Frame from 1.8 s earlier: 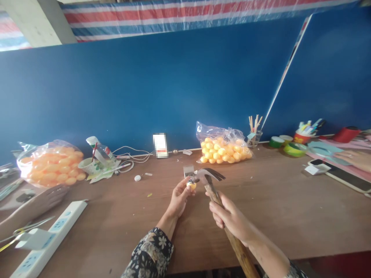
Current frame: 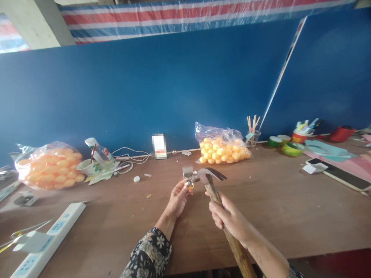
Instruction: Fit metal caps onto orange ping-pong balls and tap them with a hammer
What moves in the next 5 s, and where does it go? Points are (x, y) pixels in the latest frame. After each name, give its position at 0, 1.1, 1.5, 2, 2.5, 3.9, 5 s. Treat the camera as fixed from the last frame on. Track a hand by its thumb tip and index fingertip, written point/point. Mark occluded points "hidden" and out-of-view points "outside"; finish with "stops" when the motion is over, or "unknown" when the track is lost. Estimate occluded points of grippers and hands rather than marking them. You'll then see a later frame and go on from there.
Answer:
wooden-handled claw hammer: (224, 219) (226, 220) (246, 205) (255, 209) (256, 203) (256, 196) (256, 196)
orange ping-pong ball with metal caps: (190, 184) (192, 185) (187, 183) (185, 184) (183, 183) stops
left hand: (188, 187)/(189, 180) (193, 190)/(190, 179) (186, 184)/(186, 177) (179, 180)/(187, 182) (178, 180)/(185, 180) stops
right hand: (209, 201)/(206, 196) (212, 201)/(207, 201) (227, 197)/(225, 191) (231, 197)/(229, 193) (232, 193)/(229, 188) (191, 177)/(189, 178) (191, 178)/(188, 177)

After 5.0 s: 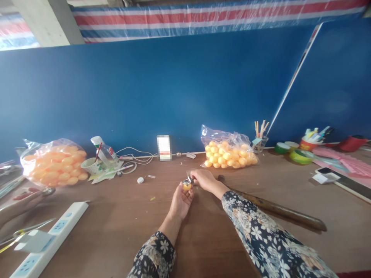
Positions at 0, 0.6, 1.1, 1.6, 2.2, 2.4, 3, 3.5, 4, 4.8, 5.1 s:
orange ping-pong ball with metal caps: (187, 185) (188, 185) (191, 187) (195, 187) stops
small metal tack cap: hidden (195, 177) (202, 182) (203, 184) stops
left hand: (182, 183)/(187, 183) (185, 184)/(188, 183) (188, 185)/(190, 183) (192, 186)/(192, 183) stops
right hand: (196, 181)/(193, 180) (199, 177)/(195, 177) (203, 183)/(202, 183) (204, 186)/(204, 185) (206, 186)/(203, 186) (205, 186)/(203, 187) (204, 187)/(205, 188) (205, 186)/(203, 188) stops

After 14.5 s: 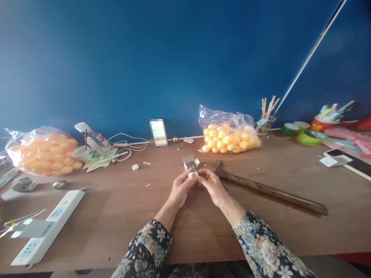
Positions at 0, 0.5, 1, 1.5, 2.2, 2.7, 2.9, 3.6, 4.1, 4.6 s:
orange ping-pong ball with metal caps: (193, 175) (192, 175) (192, 175) (192, 176) (192, 175) (191, 175) (191, 175) (182, 175) (179, 178) (180, 178)
left hand: (192, 176)/(193, 169) (192, 177)/(193, 169) (190, 175)/(192, 170) (191, 177)/(191, 172) (190, 176)/(189, 170) (188, 175)/(188, 172) (189, 176)/(190, 170) (176, 168)/(182, 168) (175, 170)/(180, 173) (180, 174)/(182, 173)
right hand: (196, 176)/(198, 174) (194, 178)/(195, 172) (195, 175)/(194, 171) (196, 177)/(194, 172) (197, 176)/(194, 169) (192, 178)/(190, 169) (192, 179)/(192, 166) (200, 170)/(200, 165) (233, 181)/(230, 174) (247, 190)/(242, 183)

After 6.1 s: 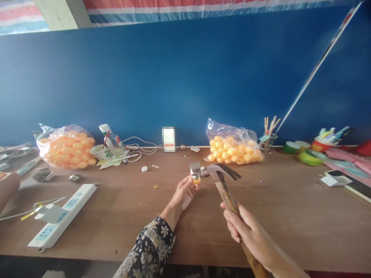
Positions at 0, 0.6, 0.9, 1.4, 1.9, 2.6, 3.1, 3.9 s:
wooden-handled claw hammer: (235, 217) (235, 220) (236, 221) (231, 222) (260, 211) (264, 202) (262, 196) (260, 200)
orange ping-pong ball with metal caps: (196, 178) (195, 176) (195, 176) (197, 180) (187, 175) (190, 176) stops
left hand: (193, 179)/(196, 175) (193, 179)/(195, 175) (191, 177)/(197, 178) (192, 177)/(198, 181) (184, 175)/(190, 174) stops
right hand: (228, 210)/(222, 207) (226, 211)/(220, 209) (227, 213)/(220, 210) (224, 212)/(218, 210) (246, 204)/(245, 202) (243, 190)/(244, 189) (243, 188)/(242, 185) (203, 169)/(202, 172)

